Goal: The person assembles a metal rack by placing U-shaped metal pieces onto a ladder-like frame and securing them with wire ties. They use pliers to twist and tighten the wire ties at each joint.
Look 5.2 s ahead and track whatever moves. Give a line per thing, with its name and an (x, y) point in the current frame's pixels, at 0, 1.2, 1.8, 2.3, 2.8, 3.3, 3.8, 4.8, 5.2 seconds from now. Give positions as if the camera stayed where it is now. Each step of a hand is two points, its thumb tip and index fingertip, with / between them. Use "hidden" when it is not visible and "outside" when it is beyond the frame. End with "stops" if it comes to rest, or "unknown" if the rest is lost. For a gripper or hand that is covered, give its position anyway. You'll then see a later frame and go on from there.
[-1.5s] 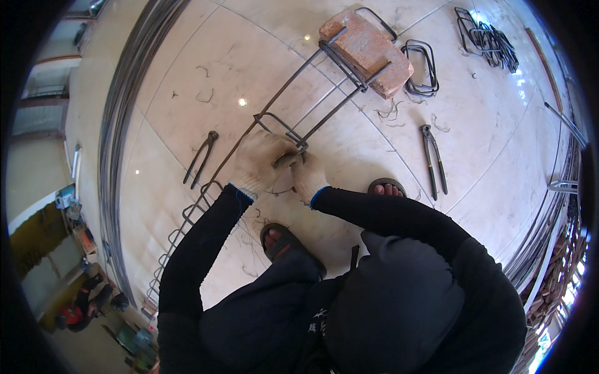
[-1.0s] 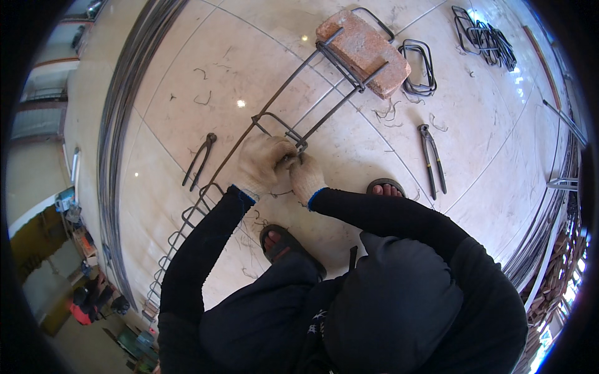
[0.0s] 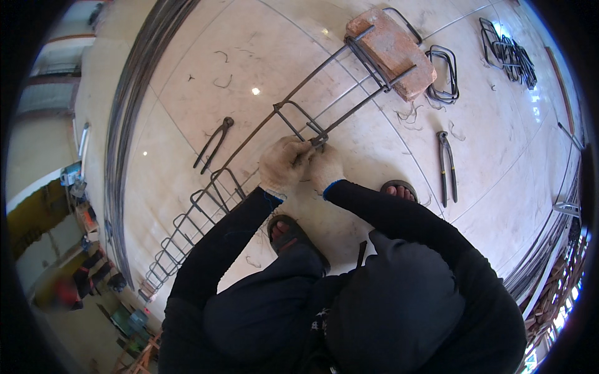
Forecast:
thin tie wire: hidden (300, 190) (293, 173) (294, 181) (277, 176) (319, 194) (328, 208) (296, 198) (296, 198)
left hand: (308, 151)/(304, 145) (307, 152)/(311, 147) (307, 157)/(309, 149) (306, 140)/(300, 147) (298, 135)/(305, 141) (313, 153)/(310, 151) (304, 142)/(302, 130) (281, 127)/(288, 123) (302, 112)/(310, 104)
right hand: (306, 156)/(309, 153) (318, 168)/(312, 167) (305, 148)/(298, 144) (320, 159)/(313, 173) (318, 156)/(321, 163) (307, 133)/(317, 129) (304, 165)/(313, 176) (384, 145)/(390, 138) (408, 151)/(414, 144)

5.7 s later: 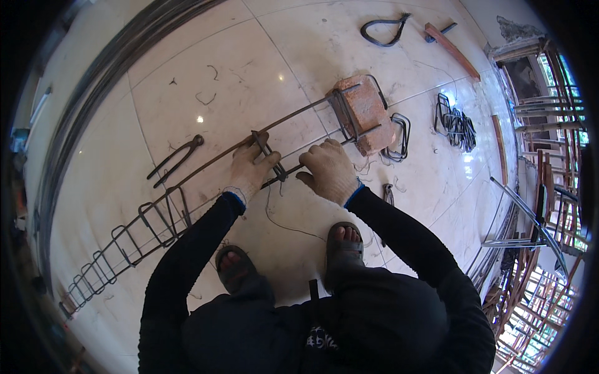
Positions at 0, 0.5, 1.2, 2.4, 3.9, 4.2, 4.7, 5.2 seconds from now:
black pincer pliers with yellow bands: (388, 201) (388, 201) (388, 201) (388, 201) (388, 207) (383, 224) (312, 208) (310, 213)
thin tie wire: (276, 223) (276, 223) (276, 223) (276, 223) (280, 230) (278, 196) (283, 236) (279, 223)
left hand: (277, 156)/(265, 136) (254, 142)/(259, 148) (256, 138)/(247, 143) (260, 142)/(256, 138) (272, 185)/(287, 200) (279, 205)/(292, 217) (285, 217)/(290, 218) (296, 235)/(302, 222)
right hand: (303, 177)/(305, 162) (299, 174)/(307, 168) (300, 172)/(310, 167) (282, 138)/(281, 126) (383, 220)/(390, 214) (378, 226)/(376, 221) (322, 233)/(307, 215) (321, 233)/(301, 214)

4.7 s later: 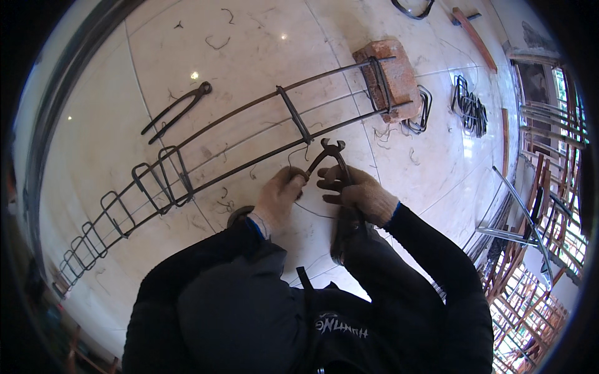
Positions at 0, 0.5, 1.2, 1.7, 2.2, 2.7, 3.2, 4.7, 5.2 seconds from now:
black pincer pliers with yellow bands: (333, 172) (330, 177) (328, 183) (330, 183) (320, 182) (327, 178) (314, 191) (316, 192) (331, 174)
thin tie wire: (298, 201) (293, 186) (299, 185) (309, 187) (319, 198) (325, 203) (302, 209) (304, 202) hidden
left hand: (302, 180)/(305, 181) (312, 200)/(316, 186) (306, 206)/(305, 203) (320, 213)/(312, 208) (331, 152)/(344, 162) (335, 160)/(340, 165) (325, 164)/(338, 168) (290, 129)/(281, 133) (308, 99)/(314, 111)
right hand: (343, 201)/(326, 179) (342, 200)/(319, 178) (338, 192)/(317, 177) (330, 179)/(321, 177) (329, 182)/(327, 187) (338, 196)/(344, 195) (331, 202)/(326, 209) (339, 192)/(324, 189) (347, 196)/(354, 197)

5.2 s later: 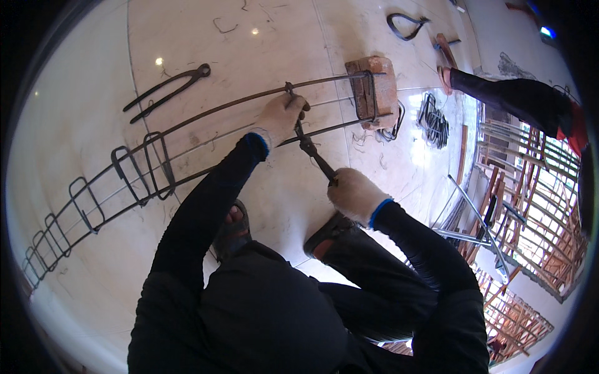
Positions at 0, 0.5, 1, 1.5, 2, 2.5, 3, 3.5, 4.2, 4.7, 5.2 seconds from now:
black pincer pliers with yellow bands: (328, 171) (321, 182) (320, 181) (325, 182) (326, 181) (327, 181) (331, 177) (331, 182) (333, 178) (319, 190) (327, 190)
left hand: (301, 98)/(302, 110) (303, 99)/(305, 114) (303, 100)/(304, 112) (305, 100)/(306, 113) (305, 99)/(305, 112) (306, 97)/(307, 112) (316, 142)/(292, 140) (337, 167)/(347, 183) (344, 167)/(347, 180) (326, 181)/(334, 184) (300, 177)/(317, 178)
right hand: (331, 192)/(336, 193) (323, 202)/(315, 190) (328, 199)/(308, 190) (330, 188)/(312, 193) (322, 187)/(316, 199) (325, 187)/(316, 200) (324, 194)/(333, 201) (331, 197)/(325, 207) (339, 204)/(341, 200) (335, 205)/(309, 209) (321, 207)/(326, 208)

